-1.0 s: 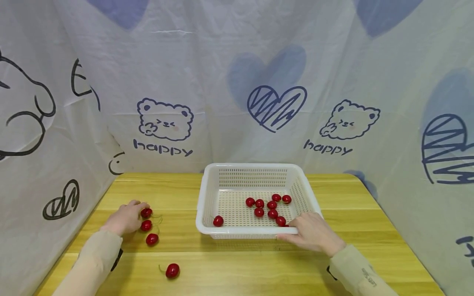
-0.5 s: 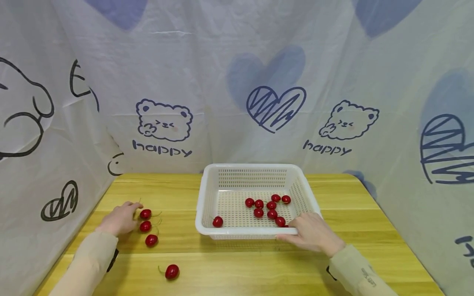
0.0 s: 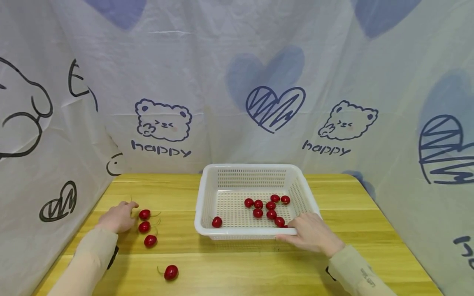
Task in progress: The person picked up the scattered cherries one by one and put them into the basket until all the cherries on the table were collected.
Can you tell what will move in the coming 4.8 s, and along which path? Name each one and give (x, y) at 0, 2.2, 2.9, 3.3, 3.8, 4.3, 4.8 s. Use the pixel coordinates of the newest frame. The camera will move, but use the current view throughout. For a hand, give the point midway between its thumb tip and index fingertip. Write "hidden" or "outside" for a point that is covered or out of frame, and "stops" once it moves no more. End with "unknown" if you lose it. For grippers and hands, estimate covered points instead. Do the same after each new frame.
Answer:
red cherry: hidden (136, 206) (178, 182) (201, 176) (224, 175) (239, 178) (245, 180)
left hand: (140, 210) (135, 210) (177, 186) (200, 180) (221, 179) (237, 181) (244, 183)

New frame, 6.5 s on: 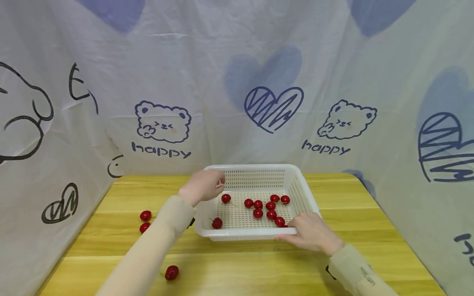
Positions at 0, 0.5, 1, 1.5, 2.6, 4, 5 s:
red cherry: (146, 215) (146, 215) (146, 215) (146, 215) (146, 215) (164, 210) (177, 190)
left hand: (222, 184) (204, 179) (181, 180) (163, 195) (154, 211) (167, 213) (177, 193)

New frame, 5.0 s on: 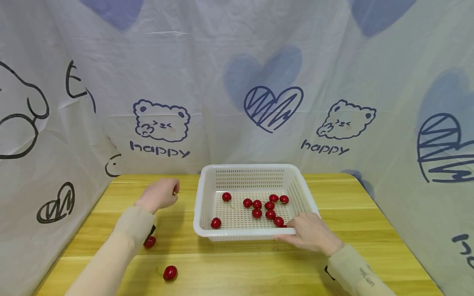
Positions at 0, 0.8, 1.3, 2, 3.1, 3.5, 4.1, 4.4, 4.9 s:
red cherry: (176, 190) (203, 177) (223, 174) (237, 179) (241, 197) (240, 200) (237, 207) stops
left hand: (176, 193) (204, 180) (224, 177) (239, 182) (244, 193) (245, 194) (243, 195) (235, 193) (219, 190)

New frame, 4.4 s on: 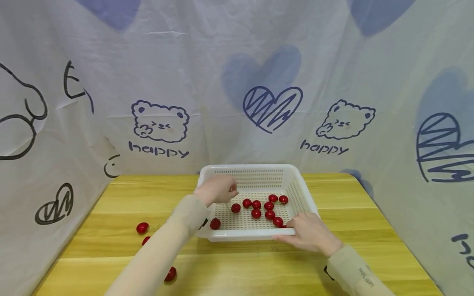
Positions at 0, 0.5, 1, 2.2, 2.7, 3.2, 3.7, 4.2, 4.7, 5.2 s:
left hand: (234, 193) (218, 190) (199, 187) (158, 213) (154, 218) stops

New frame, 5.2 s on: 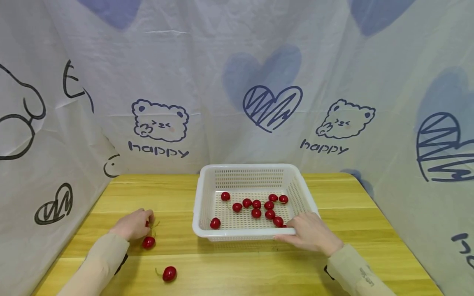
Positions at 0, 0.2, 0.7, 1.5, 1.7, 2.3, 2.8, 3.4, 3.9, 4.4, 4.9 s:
red cherry: (147, 224) (148, 223) (145, 222) (158, 205) (163, 199) (187, 181) (211, 173) (229, 177) (238, 184) (242, 191) (243, 197)
left hand: (153, 222) (152, 222) (148, 222) (162, 206) (167, 201) (192, 183) (212, 177) (231, 179) (238, 185) (243, 193) (243, 199)

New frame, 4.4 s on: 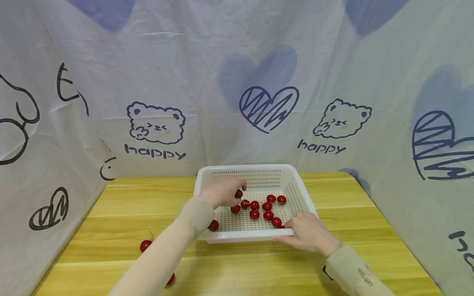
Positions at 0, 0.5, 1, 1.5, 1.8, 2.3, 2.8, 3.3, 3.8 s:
red cherry: (238, 194) (239, 200) (224, 235) stops
left hand: (241, 194) (241, 201) (243, 203) (240, 200) (234, 194) (218, 187) (201, 192) (185, 206) (173, 223)

